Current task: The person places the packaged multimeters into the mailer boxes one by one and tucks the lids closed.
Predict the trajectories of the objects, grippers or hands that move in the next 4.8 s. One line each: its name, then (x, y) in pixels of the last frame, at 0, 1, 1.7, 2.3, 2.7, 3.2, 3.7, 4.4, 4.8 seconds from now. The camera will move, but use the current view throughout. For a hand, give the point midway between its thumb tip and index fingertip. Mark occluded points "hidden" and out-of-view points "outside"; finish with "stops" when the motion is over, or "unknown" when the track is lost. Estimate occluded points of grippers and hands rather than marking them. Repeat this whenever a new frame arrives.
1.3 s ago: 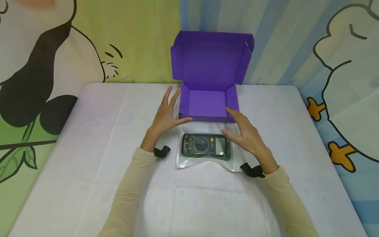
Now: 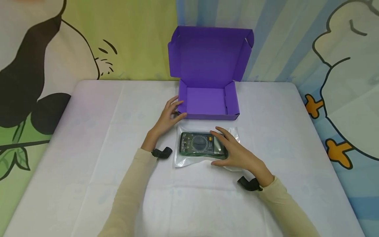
multimeter in clear plastic bag: (205, 145) (204, 145) (204, 141) (206, 139) (213, 130) (218, 120) (217, 117) (215, 111) (213, 106)
right hand: (210, 147) (207, 146) (207, 144) (210, 143) (218, 133) (222, 124) (221, 118) (216, 114) (214, 109)

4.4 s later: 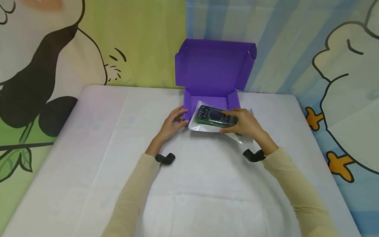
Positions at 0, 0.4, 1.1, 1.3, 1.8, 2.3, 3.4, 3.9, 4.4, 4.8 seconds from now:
multimeter in clear plastic bag: (220, 118) (218, 114) (216, 109) (215, 109) (211, 109) stops
left hand: (185, 116) (185, 117) (185, 116) (185, 116) (185, 116) (185, 117) (186, 117) (186, 116) (180, 100) (177, 84)
right hand: (221, 122) (219, 117) (218, 110) (217, 110) (212, 110) (212, 108) (212, 111) (219, 109) (238, 96) (246, 87)

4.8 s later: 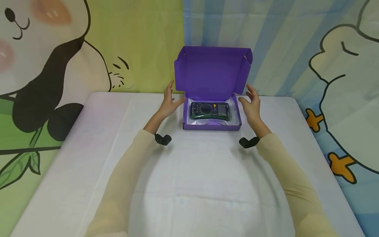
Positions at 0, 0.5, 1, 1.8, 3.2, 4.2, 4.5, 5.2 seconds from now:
left hand: (177, 88) (180, 83) (184, 85) (186, 88) (183, 93) (183, 79) stops

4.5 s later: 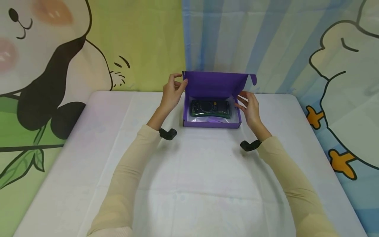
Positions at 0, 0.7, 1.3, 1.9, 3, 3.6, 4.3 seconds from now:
purple mailer box: (213, 95) (213, 96) (213, 97) (212, 99) (212, 103) (211, 106) (211, 108)
left hand: (183, 77) (183, 77) (184, 81) (183, 86) (183, 97) (183, 102) (182, 110)
right hand: (244, 91) (246, 93) (250, 84) (249, 89) (247, 100) (246, 106) (244, 114)

